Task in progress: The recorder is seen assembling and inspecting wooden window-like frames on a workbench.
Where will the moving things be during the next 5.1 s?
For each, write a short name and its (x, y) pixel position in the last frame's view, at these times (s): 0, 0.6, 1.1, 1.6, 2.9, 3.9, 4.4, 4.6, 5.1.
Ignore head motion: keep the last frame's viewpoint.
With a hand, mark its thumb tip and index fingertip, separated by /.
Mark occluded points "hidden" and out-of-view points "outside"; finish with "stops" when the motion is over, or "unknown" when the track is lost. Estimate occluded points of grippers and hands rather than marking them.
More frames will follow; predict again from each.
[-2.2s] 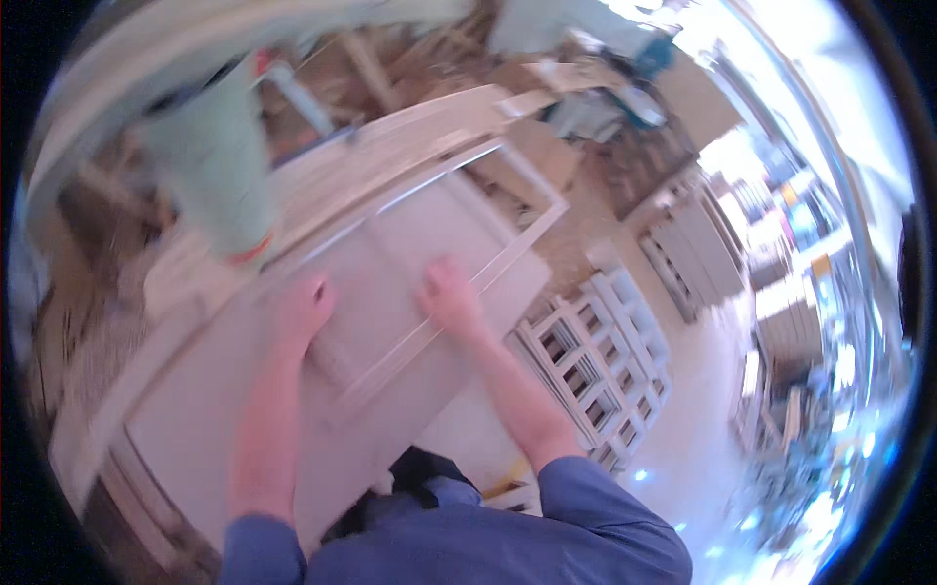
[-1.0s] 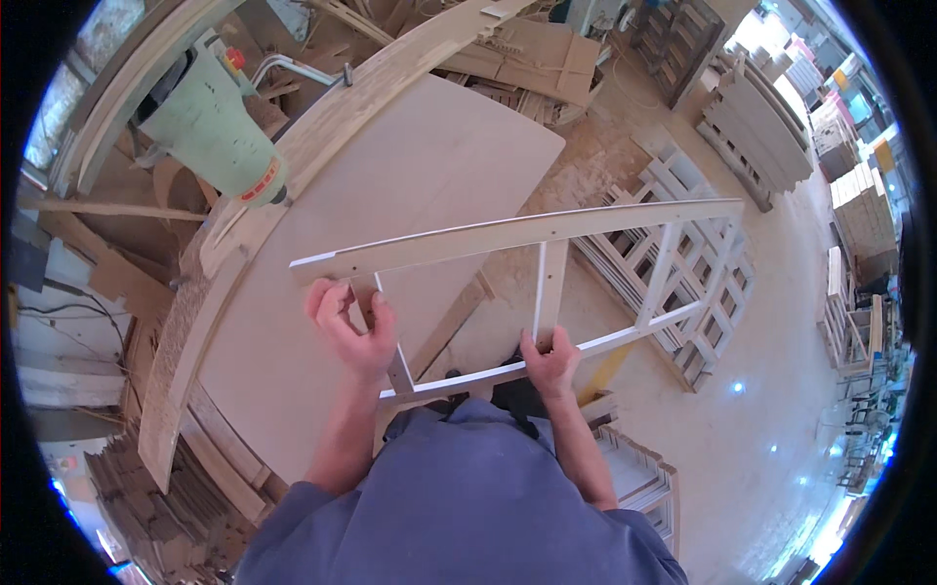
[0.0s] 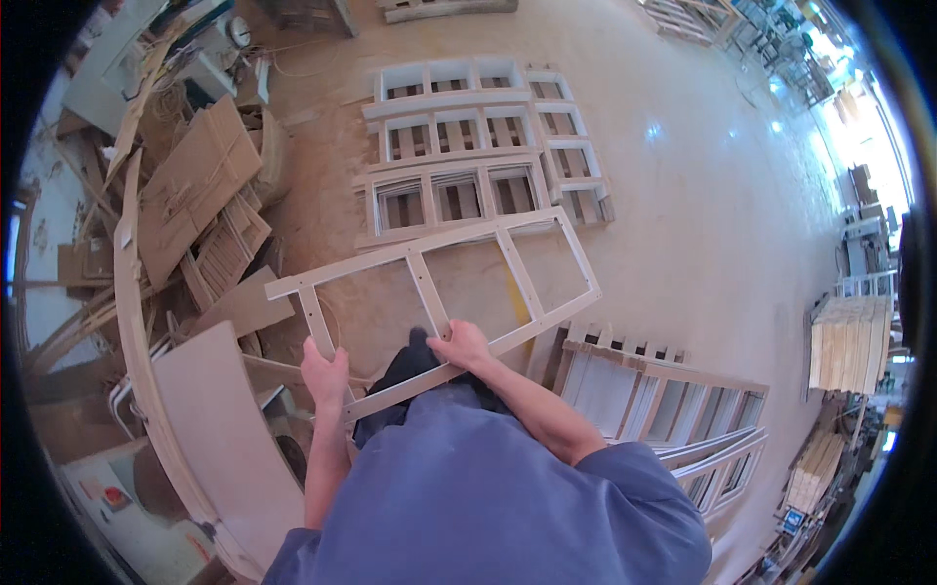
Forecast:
ladder-like wooden frame: (468, 285) (463, 216) (460, 198) stops
ladder-like wooden frame: (717, 471) (717, 471) (717, 471) (717, 471) (738, 431) (280, 494) outside outside outside
left hand: (337, 348)/(318, 334) (362, 228)/(351, 219) (351, 279)/(353, 280) (383, 345)/(380, 347) (460, 421)/(466, 406) (317, 527)/(306, 525) outside outside outside
right hand: (429, 339)/(449, 338) (430, 239)/(447, 238) (471, 311)/(475, 319) (669, 488)/(677, 488) (757, 373)/(753, 368) (280, 519)/(251, 497) (277, 470)/(246, 461) (283, 495)/(261, 487) (266, 532)/(255, 527)

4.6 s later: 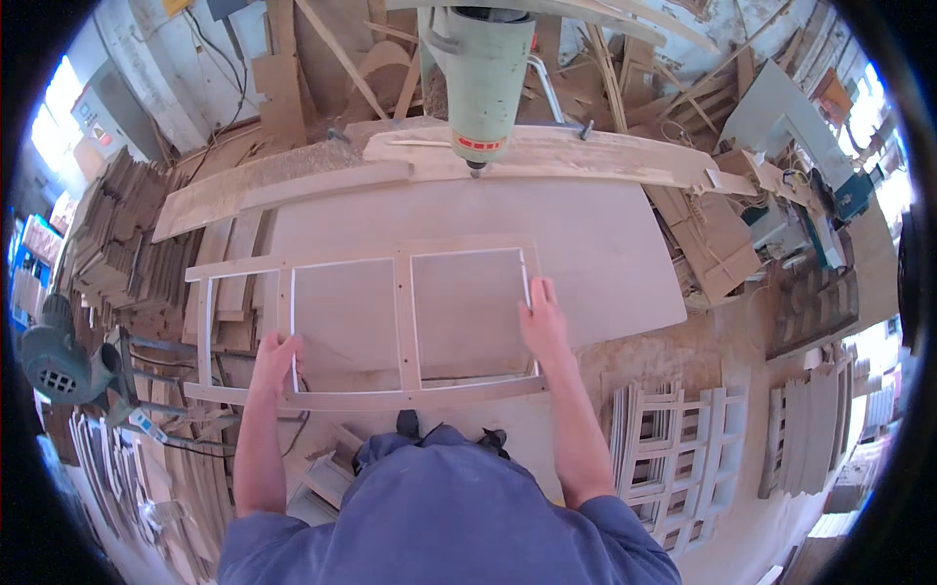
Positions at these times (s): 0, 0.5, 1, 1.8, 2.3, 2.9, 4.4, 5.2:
ladder-like wooden frame: (347, 325) (300, 267) (304, 241) (333, 227) (355, 221) (317, 229) (451, 231) (470, 230)
left hand: (298, 342)/(298, 340) (262, 277)/(253, 290) (284, 244)/(283, 229) (384, 241)/(391, 239) (414, 235)/(422, 233) (356, 242)/(364, 240) (460, 228)/(473, 219) (440, 237)/(444, 235)
right hand: (523, 308)/(534, 283) (450, 238)/(458, 225) (451, 229)/(457, 219) (469, 229)/(476, 216) (497, 224)/(502, 215) (445, 233)/(454, 219) (497, 260)/(501, 259) (519, 254)/(529, 257)

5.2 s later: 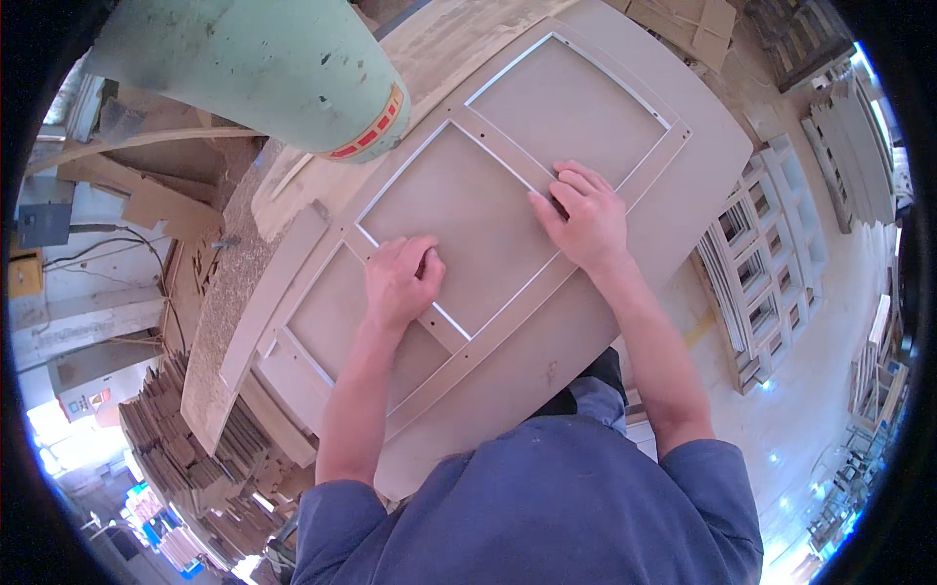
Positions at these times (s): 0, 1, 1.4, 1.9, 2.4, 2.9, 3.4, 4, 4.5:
ladder-like wooden frame: (461, 227) (456, 224) (440, 231) (426, 252) (430, 253) (414, 258) (423, 252) (443, 358) (454, 432)
left hand: (430, 251)/(433, 247) (432, 245)/(432, 241) (430, 242)/(425, 242) (336, 366)/(334, 362) (351, 343)/(349, 341) (350, 342)/(349, 346) (353, 336)/(351, 336) (345, 385)/(343, 381) (317, 405)/(290, 385)
right hand: (539, 199)/(555, 194) (550, 186)/(563, 186) (430, 319)/(442, 316) (422, 320)/(438, 315) (435, 295)/(461, 303) (443, 287)/(466, 303) (439, 285)/(464, 294) (426, 376)/(449, 369) (515, 424)/(552, 418)

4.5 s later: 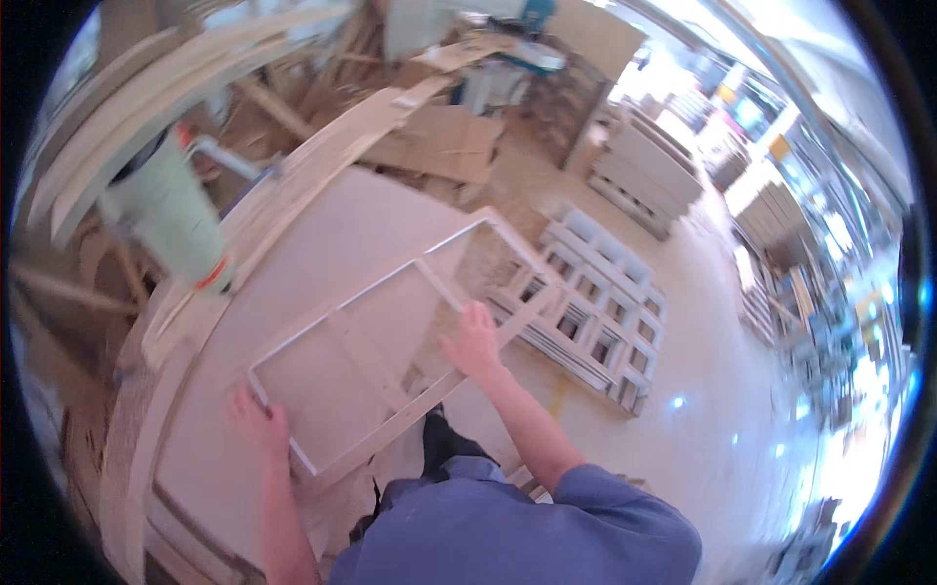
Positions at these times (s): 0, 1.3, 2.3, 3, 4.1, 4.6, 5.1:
ladder-like wooden frame: (403, 329) (605, 334) (571, 321) stops
ladder-like wooden frame: hidden hidden hidden (669, 547) outside (698, 507) (626, 339)
left hand: (268, 410)/(242, 385) (497, 264)/(483, 237) (510, 285)/(502, 278) (479, 319)/(479, 324) (489, 385)/(489, 385) (541, 519)/(558, 515) (546, 430)/(560, 389)
right hand: (444, 336)/(465, 308) (618, 361)/(624, 371) (591, 353)/(600, 358) (590, 473)/(585, 479) outside (723, 466)/(705, 479) (567, 297)/(562, 324)

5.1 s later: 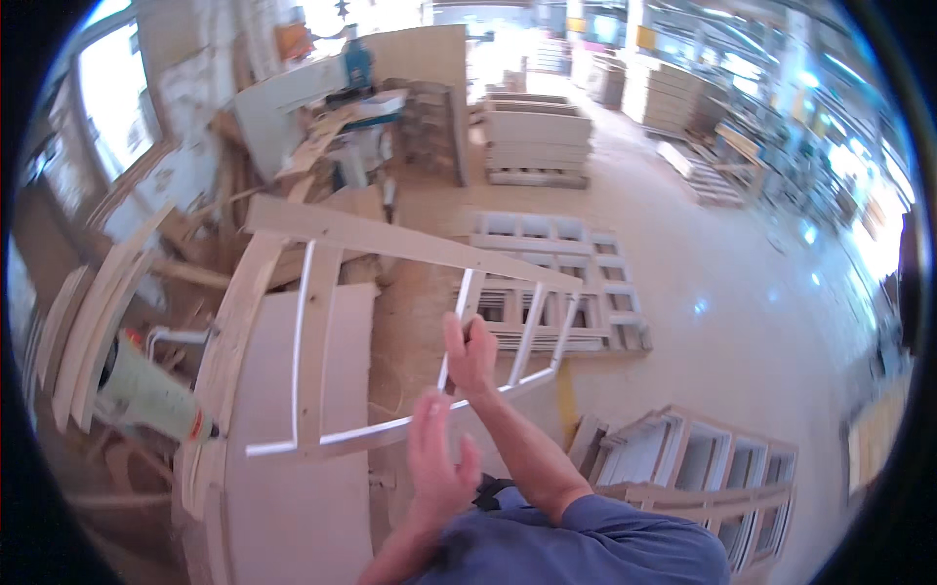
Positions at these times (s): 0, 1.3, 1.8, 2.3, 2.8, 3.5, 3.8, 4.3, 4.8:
ladder-like wooden frame: (498, 333) outside outside outside (232, 569) (227, 530) (230, 525) (233, 575) (223, 552)
left hand: (467, 441)/(453, 404) outside outside (270, 565)/(260, 558) (276, 537)/(273, 531) (269, 507)/(267, 501) (270, 497)/(269, 492) (274, 561)/(271, 555) (270, 538)/(268, 533)
right hand: (454, 316)/(468, 338) (326, 460)/(315, 448) (270, 471)/(263, 462) (265, 469)/(257, 460) (269, 467)/(258, 456) (265, 437)/(259, 430) (266, 428)/(260, 422) (265, 490)/(254, 478) (268, 470)/(257, 458)

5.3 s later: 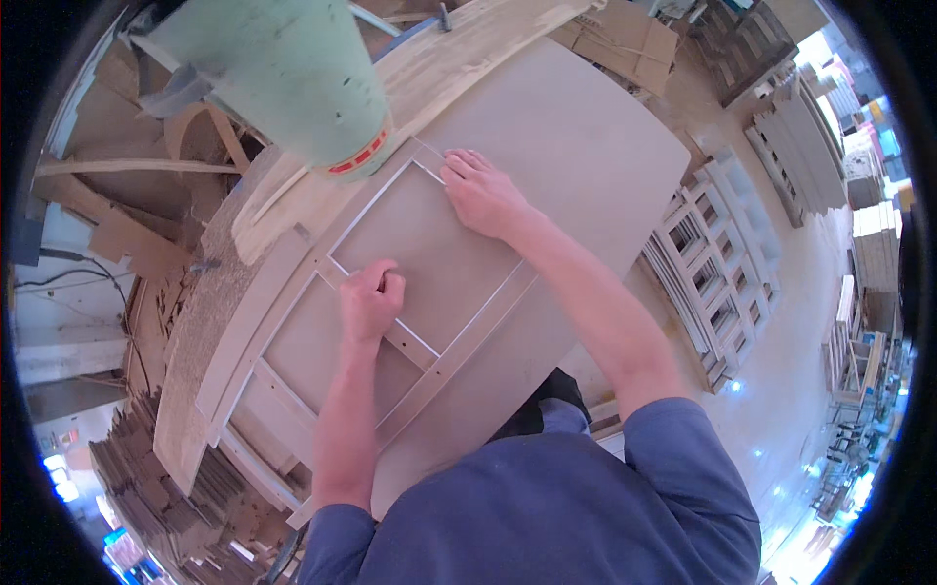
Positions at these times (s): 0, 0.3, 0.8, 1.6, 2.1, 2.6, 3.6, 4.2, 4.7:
ladder-like wooden frame: (334, 344) (342, 327) (357, 321) (380, 316) (404, 292) (436, 254) (488, 188) (499, 176) (533, 140)
left hand: (391, 273)/(394, 267) (408, 254)/(410, 248) (437, 227)/(436, 228) (367, 350)/(367, 347) (386, 316)/(386, 320) (419, 276)/(417, 280) (481, 195)/(480, 194) (406, 302)/(403, 307) (451, 253)/(443, 259)
right hand: (455, 187)/(451, 174) (455, 256)/(454, 242) (436, 307)/(440, 295) (451, 286)/(462, 283) (477, 258)/(488, 254) (513, 221)/(526, 215) (471, 262)/(474, 247) (492, 242)/(500, 240) (532, 194)/(541, 191)

